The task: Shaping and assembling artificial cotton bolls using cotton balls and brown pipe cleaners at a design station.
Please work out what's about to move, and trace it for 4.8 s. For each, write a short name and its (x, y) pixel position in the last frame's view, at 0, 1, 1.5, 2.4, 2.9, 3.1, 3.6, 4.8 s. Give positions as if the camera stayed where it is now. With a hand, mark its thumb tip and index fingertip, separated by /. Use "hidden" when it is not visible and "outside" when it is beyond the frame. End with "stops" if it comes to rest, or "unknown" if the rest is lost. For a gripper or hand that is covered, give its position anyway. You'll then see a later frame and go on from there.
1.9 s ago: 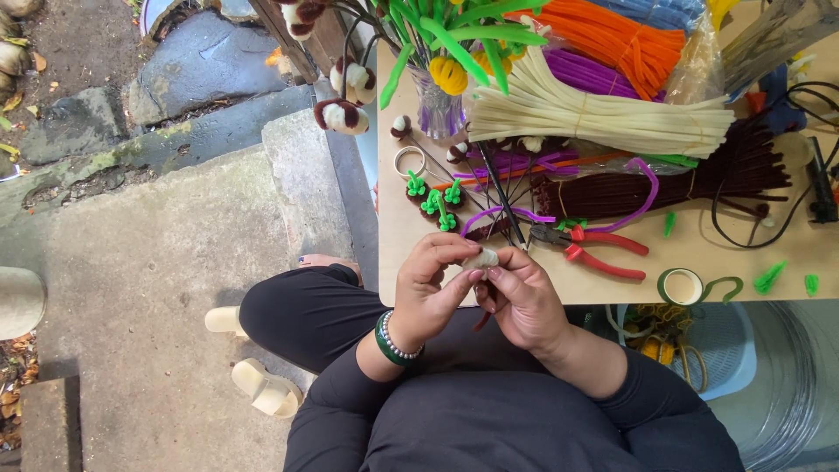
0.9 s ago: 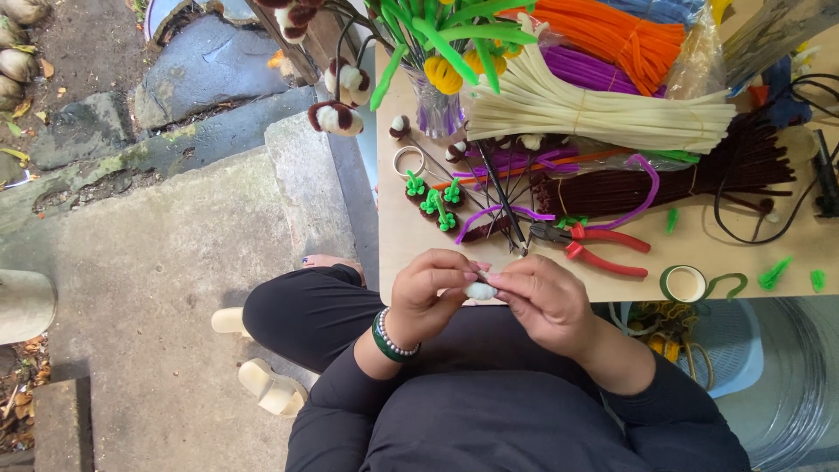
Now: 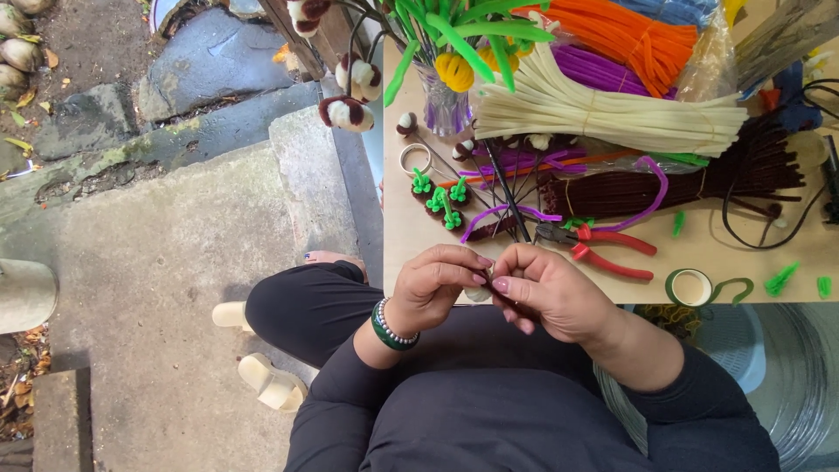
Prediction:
white cotton boll with brown pipe cleaner: (480, 287) (481, 272) (482, 270) (479, 256) (483, 268) (483, 268) (487, 271) (492, 276)
left hand: (478, 275)/(485, 283) (476, 270)/(470, 257) (486, 280)/(482, 264) (485, 260)/(478, 250) (490, 272)/(486, 256) (490, 270)/(487, 252) (490, 268)/(482, 253) (497, 274)/(495, 244)
right hand: (495, 282)/(492, 282) (494, 282)/(489, 266) (508, 273)/(498, 267) (513, 250)/(509, 256) (501, 263)/(495, 256) (498, 259)/(496, 251) (495, 256)/(491, 246) (500, 272)/(499, 260)

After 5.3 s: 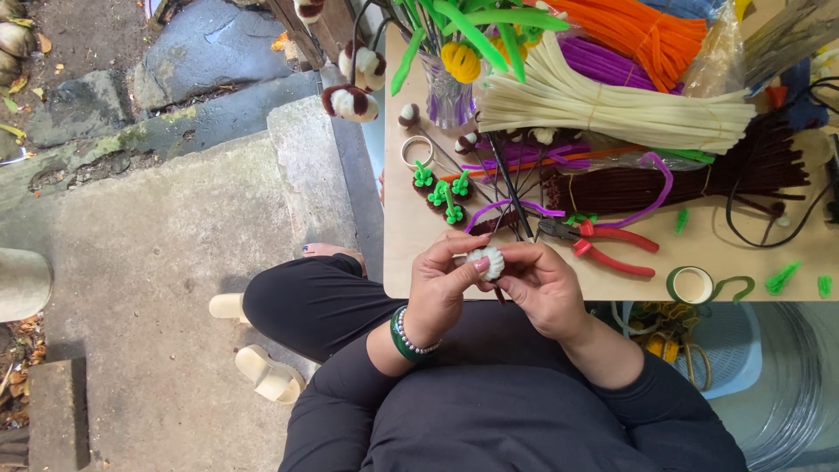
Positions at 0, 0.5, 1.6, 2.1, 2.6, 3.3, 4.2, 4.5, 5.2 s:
white cotton boll with brown pipe cleaner: (486, 264) (489, 261) (488, 255) (487, 250) (487, 258) (498, 281) (497, 244) (491, 253) (496, 281)
left hand: (486, 257)/(486, 235) (485, 260)/(485, 232) (488, 262)/(486, 227) (497, 263)/(489, 225) (497, 268)/(486, 239) (499, 279)/(502, 264) (494, 254)/(495, 243) (490, 264)/(496, 240) (497, 289)/(504, 274)
right hand: (495, 281)/(501, 253) (497, 276)/(508, 251) (512, 269)/(501, 249) (502, 270)/(494, 247) (512, 254)/(493, 247) (521, 288)/(505, 279) (509, 251)/(521, 255) (509, 257)/(516, 255) (509, 289)/(517, 284)

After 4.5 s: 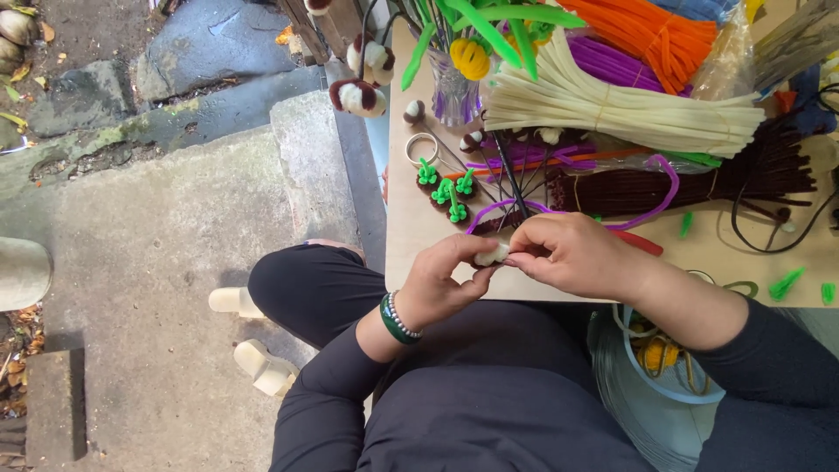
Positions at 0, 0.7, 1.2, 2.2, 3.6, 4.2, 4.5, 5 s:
white cotton boll with brown pipe cleaner: (493, 254) (498, 282) (503, 290) (502, 251) (484, 243) (484, 258) (489, 253) (493, 256)
left hand: (491, 265)/(499, 241) (499, 290)/(505, 275) (503, 304)/(508, 282) (499, 270)/(502, 236) (486, 253)/(483, 215) (489, 275)/(503, 233) (489, 278)/(499, 218) (490, 265)/(498, 234)
right hand: (511, 258)/(518, 256) (510, 291)/(518, 286) (509, 297)/(503, 280) (512, 261)/(506, 238) (500, 272)/(487, 266) (503, 270)/(494, 271) (504, 275)/(493, 271) (498, 267)/(508, 260)

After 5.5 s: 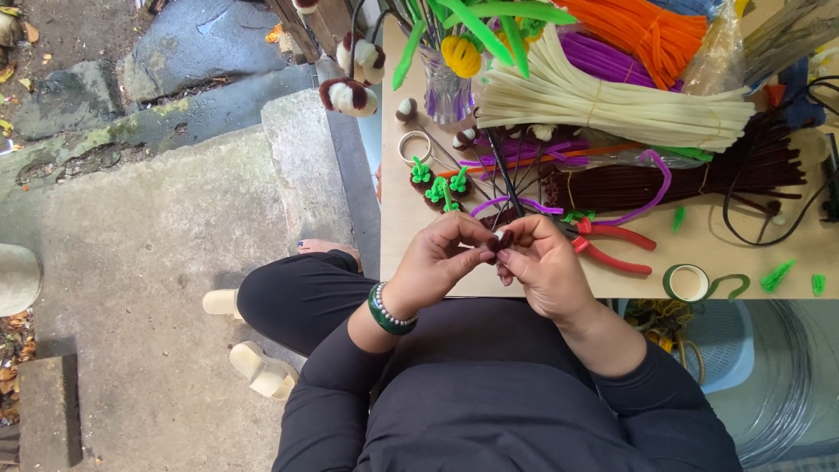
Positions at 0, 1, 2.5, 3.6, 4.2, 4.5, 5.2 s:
white cotton boll with brown pipe cleaner: (498, 243) (513, 267) (512, 274) (516, 259) (513, 260) (509, 268) (518, 252)
left hand: (488, 253)/(489, 235) (504, 269)/(493, 270) (509, 268)/(507, 246) (510, 275)/(512, 260) (500, 265)/(502, 256) (499, 262)/(501, 255) (508, 256)/(515, 245)
right hand: (499, 251)/(507, 231) (509, 276)/(519, 261) (502, 283)/(524, 264) (510, 273)/(526, 250) (508, 272)/(523, 251) (504, 277)/(519, 255) (516, 261)/(528, 243)

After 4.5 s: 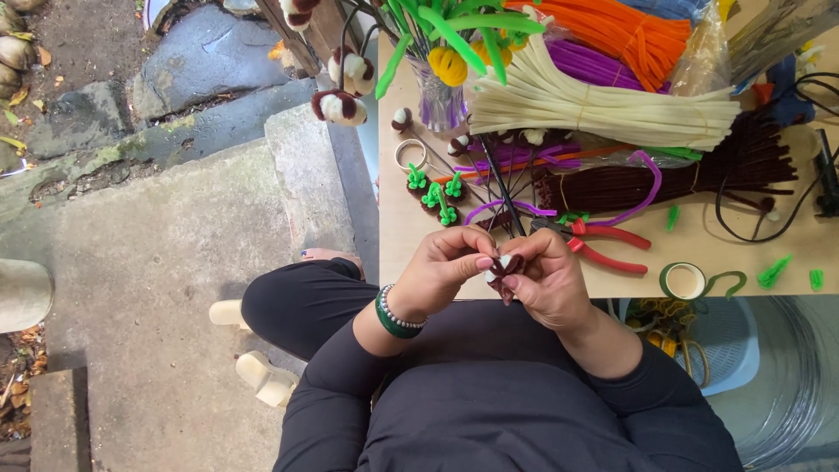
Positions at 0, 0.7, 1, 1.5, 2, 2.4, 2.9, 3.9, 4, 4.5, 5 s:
white cotton boll with brown pipe cleaner: (503, 269) (512, 253) (503, 255) (511, 251) (509, 243) (496, 242) (476, 244) (498, 234) (499, 234) (495, 235) (483, 238)
left hand: (494, 263)/(495, 257) (502, 256)/(508, 246) (491, 250)/(497, 242) (496, 250)/(497, 236) (494, 255)/(504, 225) (471, 240)/(484, 220) (473, 247)/(471, 221) (482, 242)/(479, 225) (485, 243)/(483, 227) (484, 245)/(490, 234) (485, 247)/(481, 220)
right hand: (500, 278)/(514, 256) (511, 262)/(522, 244) (504, 265)/(516, 247) (508, 261)/(522, 242) (511, 252)/(521, 232) (501, 248)/(497, 250) (489, 261)/(480, 267) (495, 244)/(508, 215) (494, 246)/(507, 214) (503, 249)/(509, 229) (499, 246)/(499, 229)

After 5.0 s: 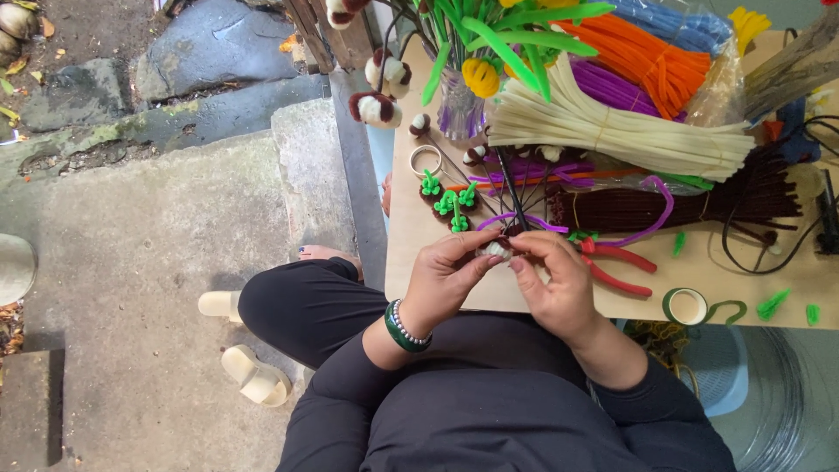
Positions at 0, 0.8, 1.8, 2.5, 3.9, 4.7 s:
left hand: (501, 258)/(498, 230) (500, 256)/(494, 240) (496, 251)/(497, 226) (488, 241)/(476, 231) (497, 259)/(493, 243) (491, 262)/(487, 234)
right hand: (513, 258)/(515, 241) (516, 247)/(515, 245) (507, 254)/(501, 238) (513, 238)/(506, 235) (507, 257)/(502, 255) (506, 270)/(510, 231)

